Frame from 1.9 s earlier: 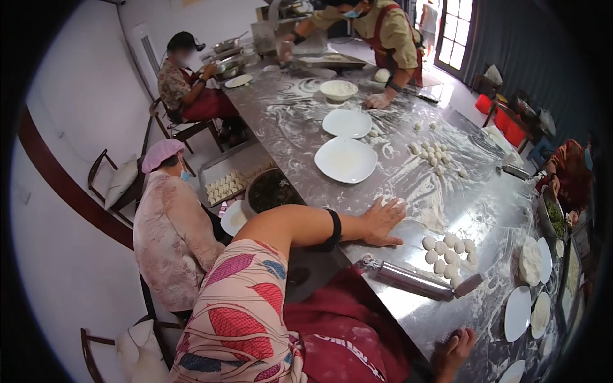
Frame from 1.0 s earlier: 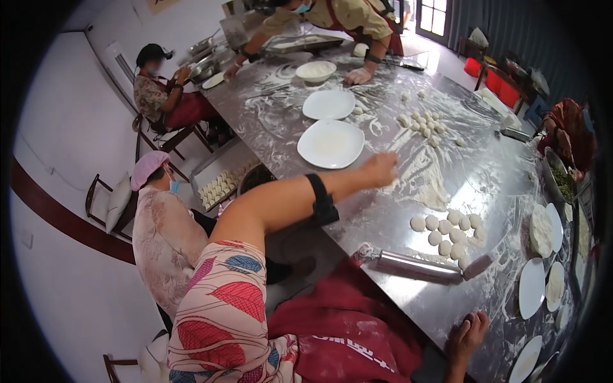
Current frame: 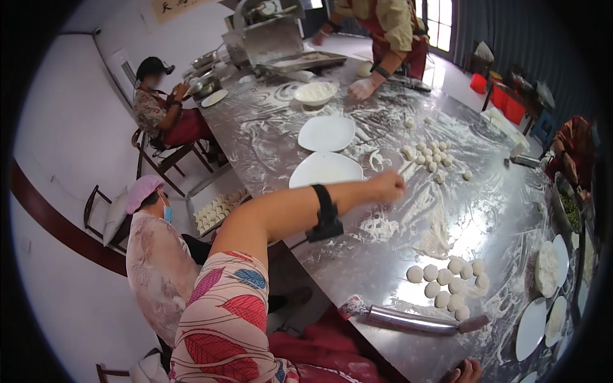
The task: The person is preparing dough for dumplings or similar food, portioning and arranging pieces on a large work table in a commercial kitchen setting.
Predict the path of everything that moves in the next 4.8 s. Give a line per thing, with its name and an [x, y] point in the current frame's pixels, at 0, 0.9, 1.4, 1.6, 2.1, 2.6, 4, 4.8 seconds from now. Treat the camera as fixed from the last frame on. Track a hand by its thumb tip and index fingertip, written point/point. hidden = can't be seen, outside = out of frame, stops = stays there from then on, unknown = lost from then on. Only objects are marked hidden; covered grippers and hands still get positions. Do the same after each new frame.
small white dough piece: hidden [384, 256] [378, 261] [378, 261] [378, 261] [404, 277] [408, 287] [408, 287]
left hand: [398, 194]/[400, 193] [386, 268]/[385, 255] [405, 231]/[391, 203] [415, 271]/[410, 226] [409, 256]/[402, 225] [401, 285]/[410, 258] [408, 227]/[405, 219] [382, 259]/[388, 250]
right hand: [457, 370]/[468, 360] [452, 375]/[458, 371] [459, 372]/[465, 364] [459, 372]/[465, 364] [459, 372]/[467, 365] [459, 372]/[465, 366] stops

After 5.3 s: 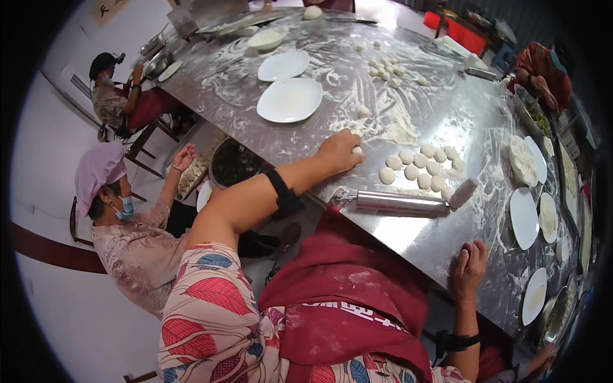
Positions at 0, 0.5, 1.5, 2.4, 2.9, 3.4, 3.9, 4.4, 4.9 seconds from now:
small white dough piece: [357, 151] [355, 152] [351, 155] [351, 155] [384, 159] [390, 153] stops
small white dough piece: [363, 112] [363, 112] hidden [323, 143] [407, 152] stops
left hand: [361, 161]/[357, 144] [383, 160]/[372, 123] [341, 131]/[336, 110] [330, 174]/[320, 140] [378, 173]/[381, 152] [379, 100]/[373, 80] [405, 81]/[402, 66] [381, 98]/[382, 81] [340, 160]/[354, 137]

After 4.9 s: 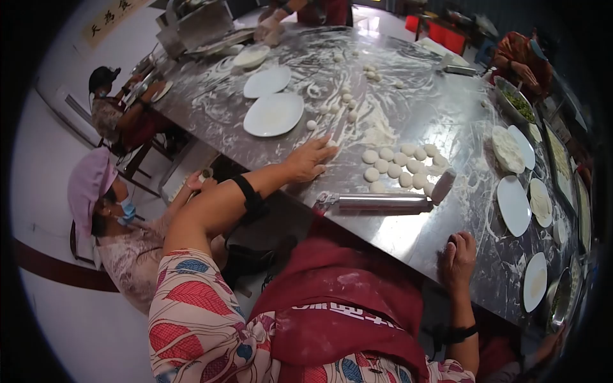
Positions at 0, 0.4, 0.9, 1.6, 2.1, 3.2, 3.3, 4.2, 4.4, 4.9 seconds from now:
small white dough piece: hidden [319, 143] [304, 168] [325, 175] [340, 180] stops
small white dough piece: hidden [329, 147] [330, 147] [330, 147] [288, 159] [306, 167] stops
left hand: [322, 168]/[334, 145] [317, 154]/[317, 134] [307, 174]/[305, 160] [334, 160]/[319, 131] [292, 161]/[293, 150] [325, 137]/[319, 122] [316, 130]/[315, 121] [328, 154]/[326, 131] [327, 153]/[326, 130] [284, 176]/[281, 150]

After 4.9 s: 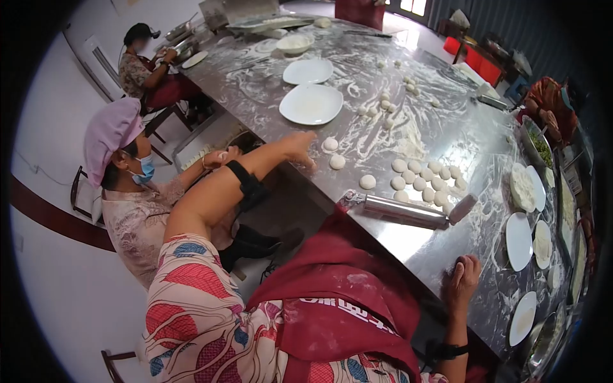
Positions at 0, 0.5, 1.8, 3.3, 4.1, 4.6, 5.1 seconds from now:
small white dough piece: [330, 145] [380, 148] stops
left hand: [313, 167]/[314, 141] [376, 150]/[378, 135] [375, 162]/[371, 134] [238, 65]/[225, 61] [247, 64]/[238, 59] unknown
right hand: [462, 262]/[463, 260] [462, 261]/[464, 257] [462, 263]/[462, 260] [461, 274]/[468, 266] [460, 276]/[466, 269] unknown

